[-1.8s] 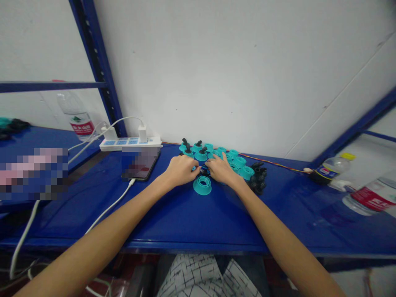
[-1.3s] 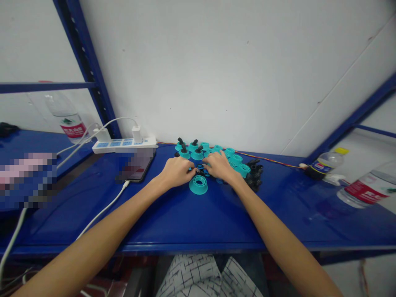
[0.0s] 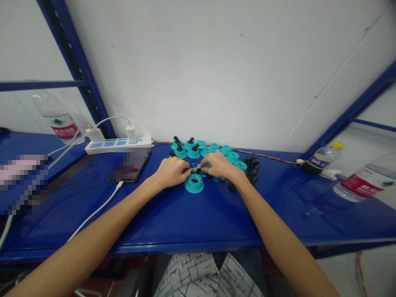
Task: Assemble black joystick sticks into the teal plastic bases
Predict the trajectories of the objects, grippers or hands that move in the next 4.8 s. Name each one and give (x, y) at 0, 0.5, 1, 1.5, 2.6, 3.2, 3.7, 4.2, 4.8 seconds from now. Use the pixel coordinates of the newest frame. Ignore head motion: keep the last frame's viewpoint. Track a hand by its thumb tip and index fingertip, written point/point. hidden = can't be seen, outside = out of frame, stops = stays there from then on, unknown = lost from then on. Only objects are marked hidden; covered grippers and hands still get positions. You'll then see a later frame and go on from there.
shiny metal washer: (198, 171) (197, 163) (196, 163) (195, 165) (196, 179) stops
left hand: (191, 170)/(187, 173) (191, 168)/(187, 172) (190, 163)/(184, 171) (191, 166)/(187, 173) (197, 192)/(187, 184) (198, 193)/(188, 184) (197, 192)/(187, 184) (198, 192)/(197, 178) (198, 192)/(196, 178)
right hand: (203, 169)/(200, 171) (199, 160)/(197, 163) (198, 163)/(197, 165) (194, 165)/(197, 170) (197, 178)/(195, 178) (198, 177)/(195, 178) (198, 176)/(194, 172) (208, 166)/(204, 165) (205, 170)/(202, 170)

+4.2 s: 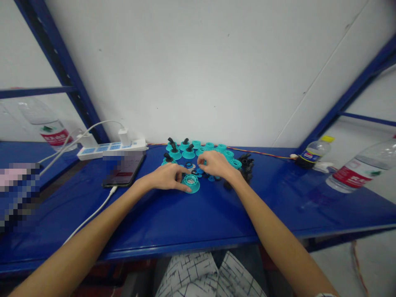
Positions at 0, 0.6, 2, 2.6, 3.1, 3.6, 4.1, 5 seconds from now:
small blue ring: hidden (196, 170) (190, 177) stops
left hand: (193, 192)/(192, 178) (193, 192)/(191, 179) (194, 192)/(186, 184) stops
right hand: (202, 166)/(199, 166) (200, 170)/(197, 170) (191, 178)/(192, 178) (195, 178)/(192, 179) (192, 182)/(192, 183) (191, 181)/(192, 183) (194, 180)/(192, 174) (194, 181)/(191, 174)

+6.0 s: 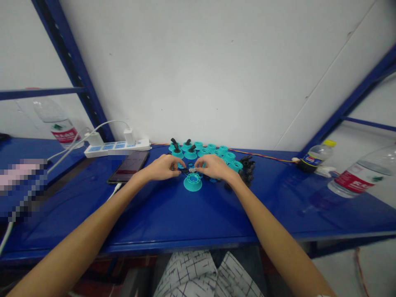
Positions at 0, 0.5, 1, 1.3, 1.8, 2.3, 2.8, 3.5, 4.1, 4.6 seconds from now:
thin metal washer: hidden hidden (189, 159) (190, 159) (193, 168) (192, 173) (193, 174) stops
left hand: (181, 174)/(185, 169) (184, 169)/(184, 170) (189, 159)/(186, 163) (191, 162)/(189, 166) (194, 186)/(192, 175) (195, 188)/(190, 181) (196, 187)/(188, 183) (195, 187)/(187, 183) (194, 180)/(192, 181) (194, 178)/(192, 179)
right hand: (198, 169)/(195, 168) (197, 167)/(196, 168) (191, 162)/(191, 164) (191, 160)/(193, 162) (195, 168)/(193, 169) (195, 175)/(193, 176) (196, 175)/(193, 175) (197, 176)/(193, 176) (196, 179)/(193, 176) (195, 179)/(192, 177)

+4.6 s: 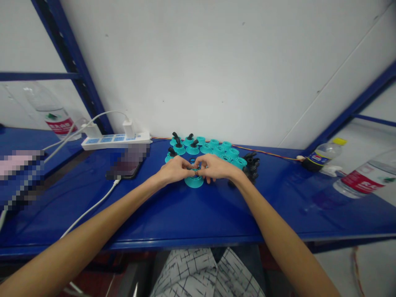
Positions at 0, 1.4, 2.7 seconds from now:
left hand: (197, 174)/(194, 175) (200, 182)/(196, 166) (199, 181)/(198, 173)
right hand: (198, 175)/(194, 173) (200, 170)/(204, 176) (236, 185)/(232, 177)

